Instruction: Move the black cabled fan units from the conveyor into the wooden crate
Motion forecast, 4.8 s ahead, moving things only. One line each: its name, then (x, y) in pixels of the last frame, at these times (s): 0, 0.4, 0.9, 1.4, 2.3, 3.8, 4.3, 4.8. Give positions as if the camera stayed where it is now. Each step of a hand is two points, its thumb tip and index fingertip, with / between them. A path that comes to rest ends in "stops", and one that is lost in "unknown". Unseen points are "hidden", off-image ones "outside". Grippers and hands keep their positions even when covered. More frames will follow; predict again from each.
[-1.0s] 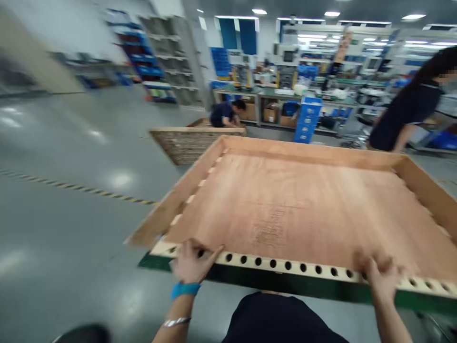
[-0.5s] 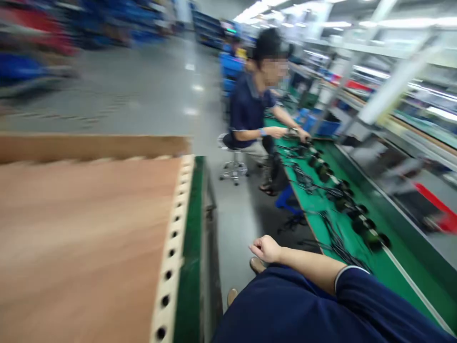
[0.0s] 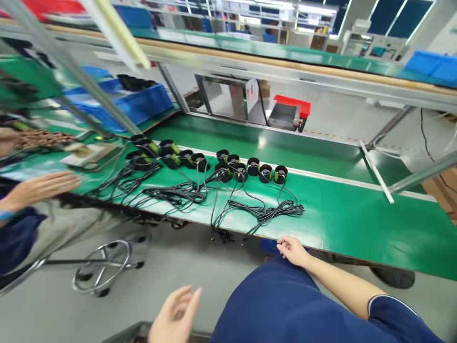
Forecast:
pair of black fan units: (273, 174) (273, 174) (273, 174) (273, 174) (275, 177) (273, 176) (303, 217) outside
coiled black cable bundle: (280, 211) (280, 211) (284, 217) (312, 219) (320, 221) (311, 226) (302, 229) hidden
left hand: (196, 294)/(189, 292) (267, 226)/(269, 212) (263, 215)/(264, 209) (261, 187)/(269, 169) (268, 185)/(276, 171) (267, 188)/(271, 179) unknown
right hand: (276, 246)/(276, 245) (277, 219)/(276, 221) (275, 210)/(274, 217) (302, 220)/(306, 229) (313, 223)/(316, 229) (302, 225)/(305, 233) (288, 232)/(292, 238) unknown

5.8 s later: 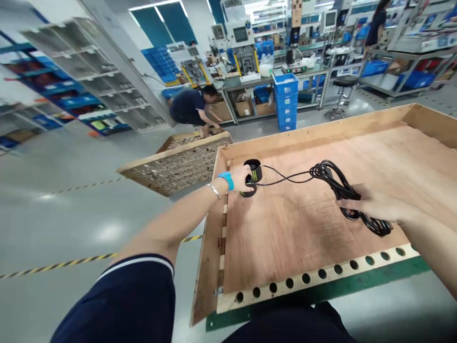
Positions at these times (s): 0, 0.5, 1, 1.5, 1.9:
pair of black fan units: (251, 177) (249, 174) (247, 172) (245, 168) (249, 170)
coiled black cable bundle: (348, 195) (313, 194) (303, 193) (294, 183) (294, 184)
left hand: (252, 190)/(250, 180) (240, 184)/(247, 177) (237, 179)/(242, 164) (235, 169)/(242, 154) (257, 169)/(259, 166)
right hand: (336, 202)/(343, 205) (302, 199)/(310, 203) (290, 195)/(301, 201) (283, 184)/(291, 190) (284, 186)/(291, 192)

